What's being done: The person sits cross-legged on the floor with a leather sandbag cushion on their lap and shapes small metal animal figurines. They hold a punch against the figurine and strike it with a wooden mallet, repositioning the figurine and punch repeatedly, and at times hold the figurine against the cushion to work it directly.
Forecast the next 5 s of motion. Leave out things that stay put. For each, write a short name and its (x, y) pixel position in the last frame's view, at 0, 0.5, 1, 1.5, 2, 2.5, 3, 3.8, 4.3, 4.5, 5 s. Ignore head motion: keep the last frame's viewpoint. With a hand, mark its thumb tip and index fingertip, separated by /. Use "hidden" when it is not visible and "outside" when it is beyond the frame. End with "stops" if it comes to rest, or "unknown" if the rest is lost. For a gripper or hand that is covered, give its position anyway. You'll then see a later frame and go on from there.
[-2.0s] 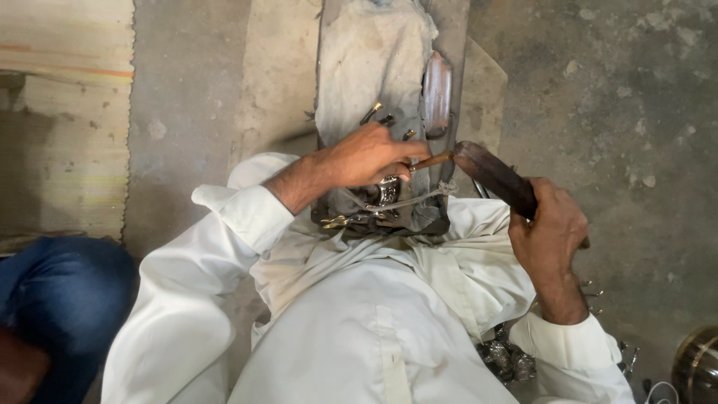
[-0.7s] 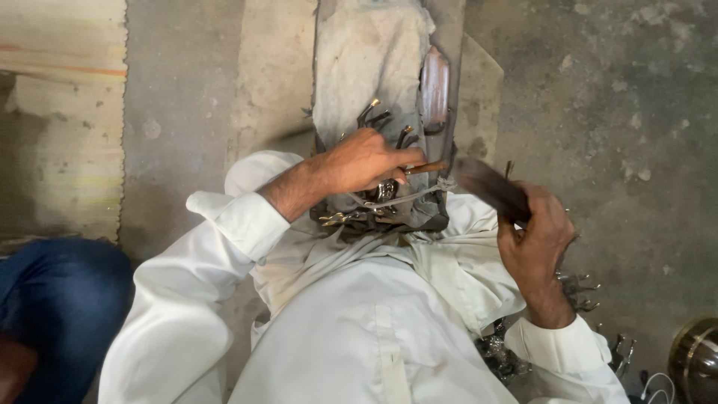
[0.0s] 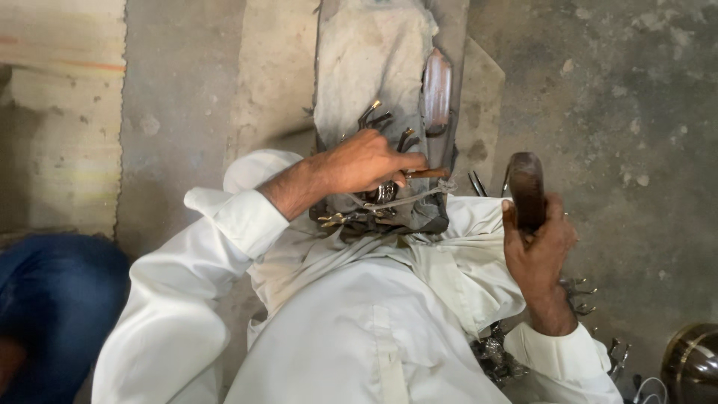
dark wooden mallet stick: (530, 204) (533, 208) (476, 196) (427, 189) (412, 190) (407, 188) (409, 186) (464, 177) (496, 149) (505, 132) (537, 105)
small brown-handled punch: (423, 174) (423, 170) (391, 119) (396, 105) (394, 77) (370, 73) (306, 134) (382, 99) (423, 116) (421, 114) (418, 119)
shiny metal deer figurine: (384, 181) (384, 181) (384, 181) (388, 169) (381, 170) (378, 163) (377, 153) (399, 154) stops
left hand: (399, 178)/(414, 167) (405, 180)/(411, 165) (402, 138)/(396, 117) (408, 120)/(399, 101) (411, 98)/(398, 81) (395, 97)/(384, 75) (332, 145)/(324, 133) (391, 133)/(388, 104) (418, 141)/(415, 115) (417, 139)/(411, 117) (414, 142)/(408, 120)
right hand: (505, 211)/(522, 197) (516, 207)/(538, 192) (457, 217)/(466, 204) (393, 226)/(424, 202) (387, 209)/(412, 195) (388, 207)/(413, 193) (390, 203)/(410, 190) (439, 190)/(445, 181) (474, 175)/(479, 157) (487, 151)/(502, 140) (530, 119)/(530, 93)

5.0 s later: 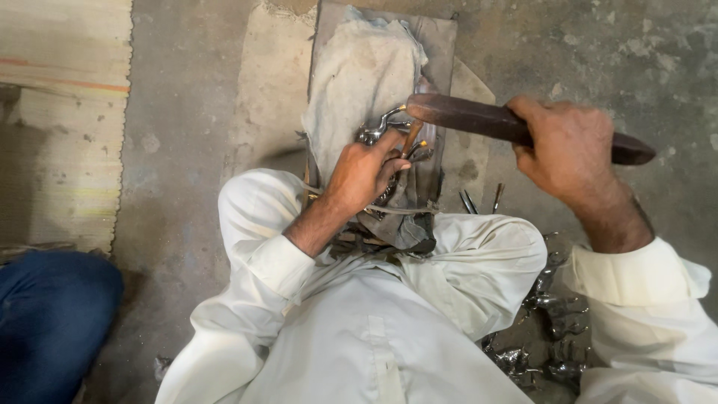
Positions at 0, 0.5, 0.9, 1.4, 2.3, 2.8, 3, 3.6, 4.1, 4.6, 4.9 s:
dark wooden mallet stick: (525, 128) (516, 113) (519, 113) (527, 146) (513, 145) (526, 133) (529, 143) (486, 176) (478, 169) (505, 143) (507, 149)
small brown-handled punch: (411, 139) (412, 141) (413, 141) (401, 136) (415, 152) (419, 151) (416, 149) (354, 120) (413, 135) stops
left hand: (407, 161)/(401, 140) (409, 164)/(404, 144) (410, 165)/(406, 142) (402, 163)/(399, 139) (409, 172)/(411, 147) (411, 174)/(413, 148) (407, 171)/(412, 148) (370, 149)/(362, 127) (406, 159)/(404, 133) stops
right hand: (519, 140)/(518, 116) (517, 136)/(520, 118) (517, 138)/(522, 122) (512, 158)/(516, 137) (510, 151)/(518, 137) (518, 155)/(527, 139) (525, 151)/(535, 136) (471, 201)/(477, 190) (460, 195)/(470, 183) (504, 157)/(511, 144) (507, 158)/(516, 144)

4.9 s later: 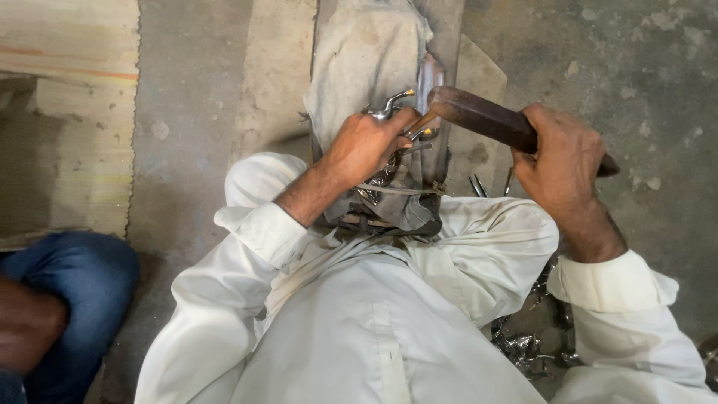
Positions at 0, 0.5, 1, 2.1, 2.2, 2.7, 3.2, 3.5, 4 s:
dark wooden mallet stick: (518, 130) (529, 120) (531, 125) (548, 119) (523, 139) (506, 145) (518, 137) (523, 132) (526, 132)
small brown-handled punch: (420, 123) (422, 122) (424, 125) (425, 124) (427, 125) (407, 128) (407, 132) (412, 130) (418, 133)
left hand: (408, 141)/(409, 119) (409, 143)/(412, 116) (408, 147)/(412, 123) (411, 145)/(418, 120) (410, 144)/(415, 121) (402, 148)/(398, 124) (391, 147)/(401, 125) stops
right hand: (518, 140)/(528, 124) (520, 137)/(533, 128) (512, 147)/(527, 133) (521, 143)/(536, 132) (521, 154)/(527, 139) (494, 160)/(511, 146) (522, 142)/(520, 125) (525, 145)/(528, 131) (518, 145)/(531, 129)

